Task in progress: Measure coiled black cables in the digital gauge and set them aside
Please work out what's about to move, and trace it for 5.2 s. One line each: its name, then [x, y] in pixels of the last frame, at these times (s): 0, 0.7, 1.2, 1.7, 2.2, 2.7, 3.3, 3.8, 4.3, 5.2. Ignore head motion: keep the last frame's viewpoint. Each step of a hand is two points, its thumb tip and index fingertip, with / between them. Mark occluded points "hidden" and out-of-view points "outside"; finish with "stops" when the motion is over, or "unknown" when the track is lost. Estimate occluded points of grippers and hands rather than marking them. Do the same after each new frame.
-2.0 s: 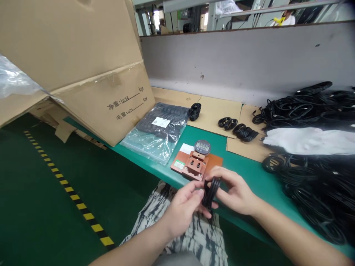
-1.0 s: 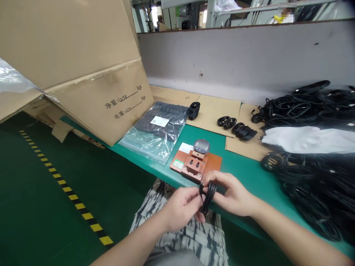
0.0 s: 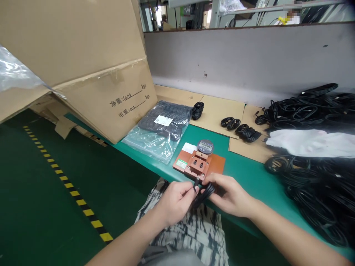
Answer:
coiled black cable: [203, 195] [199, 187] [199, 186] [199, 185] [199, 182] [199, 182] [199, 182] [200, 182] [202, 197] [209, 203]
left hand: [196, 187]/[184, 199] [194, 180]/[183, 193] [195, 179]/[183, 193] [194, 178]/[185, 193] [193, 178]/[185, 192] [193, 178]/[186, 191] [193, 178]/[186, 191] [193, 178]/[186, 191] [197, 196]/[192, 211] [202, 202]/[207, 203]
right hand: [209, 193]/[203, 188] [207, 190]/[199, 178] [206, 193]/[200, 176] [206, 191]/[200, 173] [205, 189]/[200, 171] [206, 189]/[200, 171] [205, 189]/[200, 172] [205, 189]/[200, 171] [211, 195]/[199, 181] [210, 201]/[205, 197]

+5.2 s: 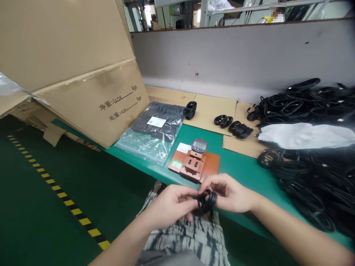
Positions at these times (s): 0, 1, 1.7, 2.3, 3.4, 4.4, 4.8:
coiled black cable: [205, 202] [191, 112] [202, 118] [207, 115] [236, 148] [201, 115] [200, 115]
left hand: [198, 202]/[204, 203] [189, 121]/[185, 121] [200, 124]/[199, 123] [200, 116]/[200, 118] [221, 147]/[220, 150] [198, 120]/[199, 120] [199, 120]/[198, 119]
right hand: [206, 201]/[201, 197] [211, 170]/[204, 168] [209, 171]/[203, 171] [209, 172]/[202, 171] [235, 151]/[227, 150] [220, 150]/[217, 152] [218, 152]/[215, 154]

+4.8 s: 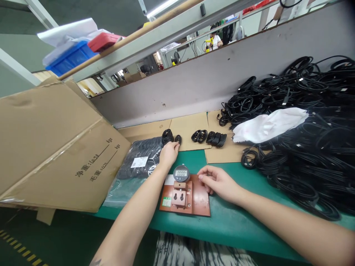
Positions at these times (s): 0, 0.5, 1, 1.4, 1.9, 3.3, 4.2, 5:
coiled black cable: [196, 136] [196, 136] [196, 136] [196, 136] [199, 133] [194, 191] [198, 222] [201, 235]
left hand: [178, 145]/[179, 144] [180, 146]/[180, 139] [179, 146]/[180, 139] [183, 141]/[184, 137] [199, 136]/[197, 133] [188, 196]/[195, 188] [195, 225]/[198, 205] [199, 232]/[200, 232]
right hand: [198, 177]/[199, 178] [198, 177]/[199, 179] [197, 177]/[199, 179] [197, 178]/[199, 179] [198, 177]/[199, 179] [200, 181]/[198, 183] [197, 228]/[202, 216] [196, 228]/[200, 227]

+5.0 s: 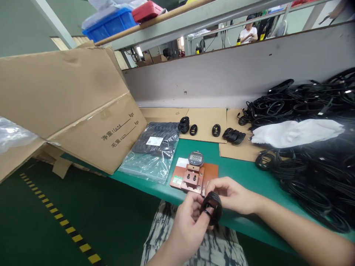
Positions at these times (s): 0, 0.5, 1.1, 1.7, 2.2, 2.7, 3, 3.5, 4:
coiled black cable: [211, 208] [219, 225] [184, 198] [186, 197] [186, 196] stops
left hand: [209, 207]/[208, 208] [211, 221]/[213, 229] [186, 197]/[188, 216] [188, 197]/[190, 217] [188, 196]/[190, 215] stops
right hand: [209, 201]/[210, 202] [211, 204]/[213, 208] [205, 206]/[207, 209] [205, 198]/[206, 201] stops

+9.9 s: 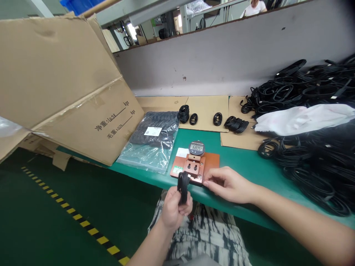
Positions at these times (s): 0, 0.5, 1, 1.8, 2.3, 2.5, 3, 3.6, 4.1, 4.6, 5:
left hand: [184, 186]/[187, 205] [185, 184]/[189, 204] [187, 184]/[190, 202] [189, 182]/[192, 199] stops

